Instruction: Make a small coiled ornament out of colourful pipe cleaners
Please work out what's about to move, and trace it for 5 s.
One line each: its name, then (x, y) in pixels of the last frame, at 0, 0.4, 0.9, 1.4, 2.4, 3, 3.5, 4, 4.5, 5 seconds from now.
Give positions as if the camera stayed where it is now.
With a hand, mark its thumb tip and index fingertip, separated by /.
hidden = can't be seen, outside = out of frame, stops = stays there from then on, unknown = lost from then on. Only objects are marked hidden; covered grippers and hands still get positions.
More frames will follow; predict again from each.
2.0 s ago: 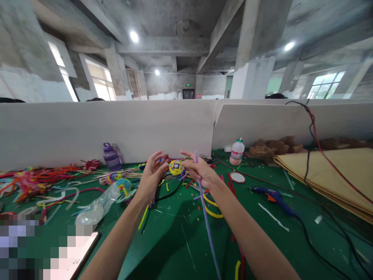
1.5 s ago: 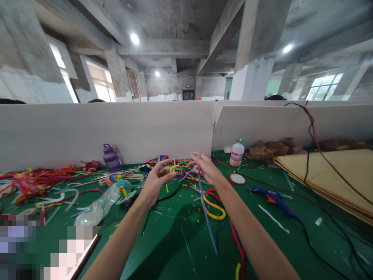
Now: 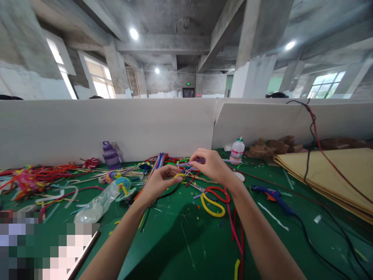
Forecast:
yellow and blue coiled pipe cleaner ornament: (178, 175) (179, 173) (179, 172) (175, 169) (170, 169) (166, 165) (167, 163) (174, 176) (178, 169) (177, 169)
light purple pipe cleaner: (209, 162) (211, 160) (208, 160) (208, 164) (193, 175) (188, 176) (188, 173) (196, 157) (201, 160) (196, 157)
left hand: (182, 179)/(181, 172) (181, 176)/(180, 169) (178, 174)/(180, 169) (177, 170)/(177, 169) (165, 165)/(166, 163) (159, 162)/(161, 160) (161, 163)/(163, 160) (170, 169)/(173, 164) (175, 173)/(174, 162) (177, 172)/(175, 171)
right hand: (192, 162)/(191, 164) (195, 164)/(193, 166) (190, 166)/(188, 168) (185, 167)/(184, 168) (182, 168)/(182, 171) (178, 169)/(177, 172) (178, 166)/(177, 168) (196, 155)/(194, 158) (187, 168)/(186, 165) (185, 161)/(180, 153)

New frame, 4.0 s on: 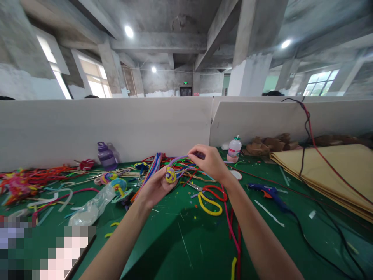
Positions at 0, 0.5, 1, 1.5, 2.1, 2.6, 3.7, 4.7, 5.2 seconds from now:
yellow and blue coiled pipe cleaner ornament: (170, 176) (174, 170) (173, 169) (171, 168) (174, 169) (173, 168) (180, 176) (168, 165) (163, 164)
light purple pipe cleaner: (192, 156) (197, 160) (191, 157) (193, 164) (199, 159) (203, 158) (208, 152) (193, 162) (185, 170)
left hand: (167, 169)/(169, 165) (170, 173)/(170, 162) (172, 172)/(170, 171) (169, 168)/(167, 170) (174, 171)/(172, 169) (172, 169)/(172, 174) (177, 174)/(178, 173) (161, 163)/(161, 162) (158, 163)/(159, 158)
right hand: (192, 155)/(190, 158) (183, 168)/(182, 165) (180, 161)/(175, 153) (190, 165)/(183, 164) (186, 160)/(186, 164) (183, 161)/(182, 163) (187, 163)/(188, 164) (186, 161)/(183, 166) (179, 166)/(176, 170)

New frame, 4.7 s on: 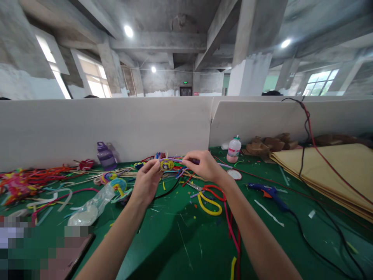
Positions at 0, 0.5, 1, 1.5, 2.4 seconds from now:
light purple pipe cleaner: (192, 162) (184, 170) (190, 165) (195, 169) (198, 169)
left hand: (160, 163)/(160, 162) (157, 163)/(158, 157) (156, 162)/(155, 159) (163, 164)/(166, 163) (165, 165)/(169, 167)
right hand: (185, 161)/(182, 166) (178, 166)/(175, 169) (174, 164)/(169, 162) (178, 161)/(173, 161) (183, 162)/(178, 161)

